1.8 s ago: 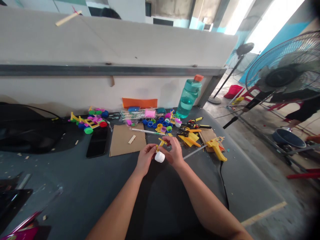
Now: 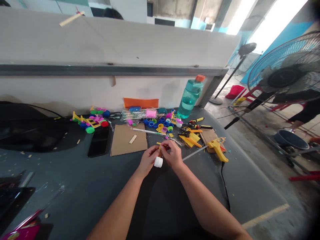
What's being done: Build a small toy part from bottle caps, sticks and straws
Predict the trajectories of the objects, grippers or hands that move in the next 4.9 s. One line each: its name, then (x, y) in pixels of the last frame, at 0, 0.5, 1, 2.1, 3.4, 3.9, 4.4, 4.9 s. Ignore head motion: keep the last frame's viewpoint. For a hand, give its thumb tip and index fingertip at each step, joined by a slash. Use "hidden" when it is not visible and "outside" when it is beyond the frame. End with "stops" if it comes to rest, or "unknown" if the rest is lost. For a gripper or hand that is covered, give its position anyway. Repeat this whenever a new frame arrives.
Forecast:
black pliers with yellow and red grips: (189, 131) (189, 131) (189, 131) (188, 131) (182, 152) (178, 150) stops
right hand: (163, 147)/(161, 147) (162, 148)/(160, 148) (182, 138)/(184, 135) (195, 134)/(195, 126) (191, 158)/(188, 144) (185, 155)/(183, 143) stops

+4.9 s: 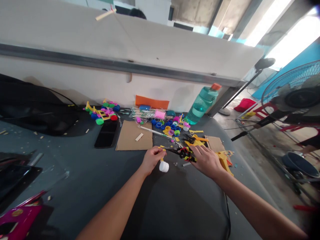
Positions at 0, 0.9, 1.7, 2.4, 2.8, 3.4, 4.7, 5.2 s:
black pliers with yellow and red grips: (184, 153) (211, 135) (212, 139) stops
left hand: (166, 151)/(165, 154) (165, 150)/(166, 153) (167, 152)/(166, 153) (166, 150)/(165, 152) (166, 150)/(166, 151) (167, 151)/(164, 143) stops
right hand: (191, 159)/(189, 149) (211, 141)/(215, 133) (170, 147)/(169, 144) (169, 150)/(166, 145) (168, 149)/(166, 148) (172, 147)/(170, 146) (169, 151)/(167, 146) (170, 150)/(167, 147)

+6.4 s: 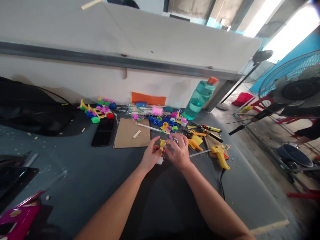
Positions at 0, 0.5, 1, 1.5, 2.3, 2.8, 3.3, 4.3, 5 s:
left hand: (164, 149)/(160, 138) (165, 148)/(161, 140) (161, 147)/(157, 146) (160, 144)/(161, 151) (163, 146)/(161, 148) (164, 148)/(161, 146) (162, 146)/(161, 144) (166, 151)/(165, 148) (165, 151)/(165, 149)
right hand: (167, 146)/(165, 142) (167, 145)/(166, 144) (164, 149)/(163, 148) (164, 149)/(162, 148) (188, 144)/(186, 140) (172, 148)/(171, 141) (171, 142)/(169, 138) (169, 145)/(170, 146) (166, 145)/(165, 148)

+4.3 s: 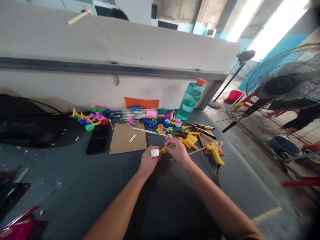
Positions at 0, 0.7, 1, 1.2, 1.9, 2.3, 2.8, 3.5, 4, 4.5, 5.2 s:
yellow hot glue gun: (214, 151) (214, 151) (214, 151) (214, 151) (214, 151) (214, 151) (214, 151) (214, 149) (213, 148) (212, 154) (181, 157)
right hand: (165, 147)/(166, 148) (162, 147)/(161, 150) (163, 146)/(161, 151) (166, 145)/(163, 148) (170, 150)/(168, 150) (168, 153)/(167, 153) (166, 152)/(164, 152) (209, 147)/(210, 142) (213, 152)/(219, 151) (209, 157)/(205, 156) (173, 159)/(176, 158)

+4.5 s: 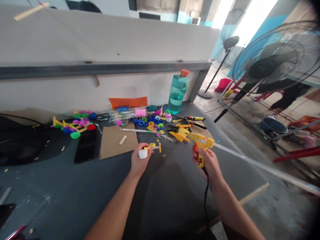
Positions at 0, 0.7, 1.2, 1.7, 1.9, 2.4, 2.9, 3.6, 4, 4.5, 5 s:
toy part of white bottle cap and yellow sticks: (147, 151) (153, 155) (159, 158) (162, 158) (159, 156) (156, 150) stops
yellow hot glue gun: (202, 145) (174, 151) (180, 149) (183, 147) (182, 148) (181, 151) (177, 154) (171, 158) stops
left hand: (152, 148)/(149, 147) (157, 154)/(156, 153) (162, 161)/(162, 156) (163, 161)/(164, 156) (160, 157)/(161, 154) (156, 153)/(156, 149) stops
right hand: (198, 149)/(194, 148) (164, 155)/(168, 153) (169, 152)/(172, 151) (172, 150)/(175, 150) (173, 150)/(174, 150) (179, 151)/(172, 152) (170, 159)/(168, 160) (165, 163)/(167, 166) stops

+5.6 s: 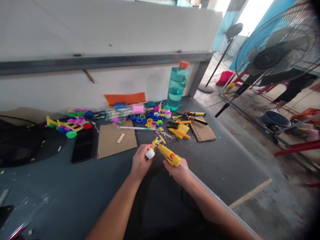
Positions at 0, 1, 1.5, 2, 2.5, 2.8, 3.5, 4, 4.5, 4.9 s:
toy part of white bottle cap and yellow sticks: (153, 149) (153, 148) (152, 148) (151, 147) (148, 145) (146, 144) (146, 145) (150, 146) (150, 148) (151, 148)
yellow hot glue gun: (170, 157) (173, 155) (174, 155) (172, 155) (184, 156) (217, 148) (207, 135) (205, 140) stops
left hand: (153, 151)/(154, 147) (154, 151)/(154, 146) (153, 150)/(153, 146) (152, 150)/(151, 146) (150, 147)/(148, 144) (148, 146)/(148, 144) (149, 147)/(148, 144) (150, 149)/(150, 145) (152, 150)/(152, 143) (152, 151)/(153, 143)
right hand: (165, 161)/(168, 164) (167, 159)/(171, 163) (168, 159)/(172, 162) (167, 160)/(170, 161) (174, 159)/(173, 155) (204, 151)/(204, 152) (202, 138)/(211, 137) (164, 140)/(162, 135) (154, 145)/(152, 142) (156, 142)/(155, 142)

